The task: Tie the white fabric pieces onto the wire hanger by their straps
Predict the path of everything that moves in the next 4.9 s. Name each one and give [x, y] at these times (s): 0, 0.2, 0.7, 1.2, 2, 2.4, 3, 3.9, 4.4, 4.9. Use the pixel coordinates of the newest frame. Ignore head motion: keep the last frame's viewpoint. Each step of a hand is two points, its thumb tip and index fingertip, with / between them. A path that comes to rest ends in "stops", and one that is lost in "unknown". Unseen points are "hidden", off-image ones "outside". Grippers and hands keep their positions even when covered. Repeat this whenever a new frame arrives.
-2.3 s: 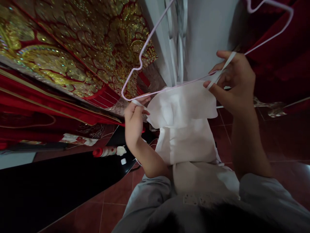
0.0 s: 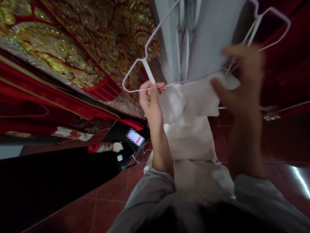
pink wire hanger: [196, 79] [193, 83] [190, 83] [193, 81] [196, 80] [198, 81] [201, 79] [200, 76] [192, 80] [199, 79]
left hand: [152, 82]/[152, 84] [150, 84]/[153, 86] [121, 57]/[122, 46] [145, 88]/[152, 90] [144, 86]/[151, 90] [138, 95]/[134, 86] [153, 68]/[143, 69] [151, 84]/[155, 84] [147, 83]/[150, 85] [152, 90]/[156, 93]

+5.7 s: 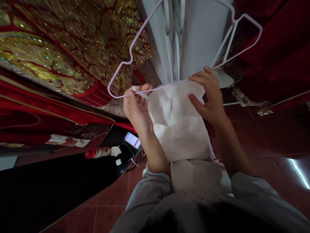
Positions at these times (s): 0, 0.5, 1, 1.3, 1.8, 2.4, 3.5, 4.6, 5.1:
pink wire hanger: [184, 81] [186, 79] [185, 77] [185, 77] [191, 79] [193, 79] [183, 79] [183, 81] [174, 81]
left hand: [128, 90]/[137, 89] [127, 89]/[137, 93] [125, 89]/[136, 94] [127, 88]/[139, 94] [125, 96]/[132, 92] [131, 67]/[132, 77] [122, 82]/[131, 88] [88, 87]/[98, 73] [131, 86]/[138, 90]
right hand: [191, 97]/[189, 80] [214, 74]/[211, 72] [254, 41]/outside [246, 43]/outside [197, 85]/[196, 75] [195, 92]/[200, 76] [230, 60]/[248, 30] [190, 92]/[187, 81] [192, 81]/[186, 77]

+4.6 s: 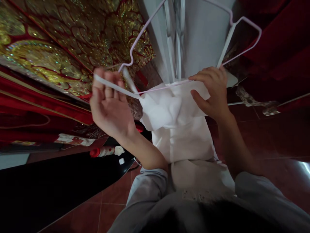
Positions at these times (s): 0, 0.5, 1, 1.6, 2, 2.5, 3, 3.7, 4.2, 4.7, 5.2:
pink wire hanger: [184, 82] [175, 82] [181, 82] [189, 80] [194, 79] [195, 77] [190, 78] [187, 80] [185, 80] [188, 80] [177, 81]
left hand: [94, 90]/[103, 77] [133, 88]/[140, 91] [136, 91]/[144, 93] [137, 92]/[143, 89] [133, 83]/[124, 73] [122, 79]/[122, 75] [129, 84]/[134, 89] [128, 85]/[134, 90] [134, 89]/[137, 91] [92, 80]/[97, 69] [121, 86]/[133, 91]
right hand: [191, 92]/[188, 82] [194, 82]/[187, 78] [216, 36]/[205, 21] [198, 83]/[197, 78] [205, 80]/[203, 76] [200, 83]/[200, 76] outside/[278, 54] [210, 66]/[230, 32] [195, 88]/[199, 71] [203, 78]/[203, 79] [210, 69]/[204, 47]

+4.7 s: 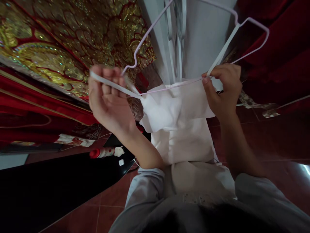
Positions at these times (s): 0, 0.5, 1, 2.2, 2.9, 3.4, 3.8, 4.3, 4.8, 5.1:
pink wire hanger: [189, 82] [178, 82] [188, 82] [196, 84] [194, 80] [193, 81] [192, 83] [191, 83] [190, 82] [195, 79]
left hand: [94, 82]/[100, 71] [123, 87]/[134, 92] [126, 88]/[140, 95] [133, 65]/[133, 77] [134, 88]/[137, 88] [139, 91]/[139, 92] [143, 93]/[142, 94] [93, 81]/[110, 71] [132, 90]/[142, 92] [131, 89]/[139, 93]
right hand: [204, 80]/[204, 81] [211, 72]/[204, 50] [298, 60]/outside [199, 94]/[202, 84] [266, 54]/[281, 43] [224, 60]/[241, 19] [189, 100]/[189, 82] [193, 96]/[190, 83] [196, 92]/[190, 83] [219, 81]/[214, 52]

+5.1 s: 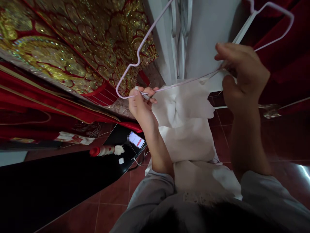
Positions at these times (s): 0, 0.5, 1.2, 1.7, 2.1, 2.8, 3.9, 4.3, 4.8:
pink wire hanger: [199, 78] [190, 81] [195, 79] [191, 80] [195, 79] [192, 80] [198, 82] [192, 79] [193, 78]
left hand: [133, 87]/[141, 91] [132, 87]/[139, 92] [134, 88]/[141, 93] [132, 87]/[140, 93] [134, 89]/[142, 93] [137, 91]/[142, 91] [125, 75]/[124, 74] [128, 81]/[134, 85] [134, 84]/[137, 88]
right hand: [223, 80]/[220, 49] [221, 66]/[217, 63] unknown

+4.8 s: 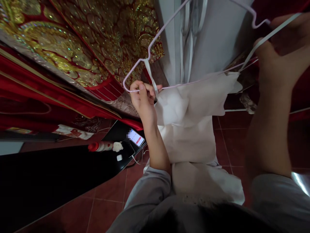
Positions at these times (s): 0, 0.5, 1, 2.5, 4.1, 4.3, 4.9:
pink wire hanger: [201, 78] [203, 79] [207, 82] [203, 79] [207, 76] [211, 79] [210, 81]
left hand: [140, 80]/[142, 84] [138, 78]/[143, 84] [143, 82]/[145, 87] [141, 81]/[148, 88] [142, 81]/[149, 89] [143, 82]/[149, 89] [127, 95]/[120, 88]
right hand: [255, 45]/[271, 28] [245, 52]/[265, 28] unknown

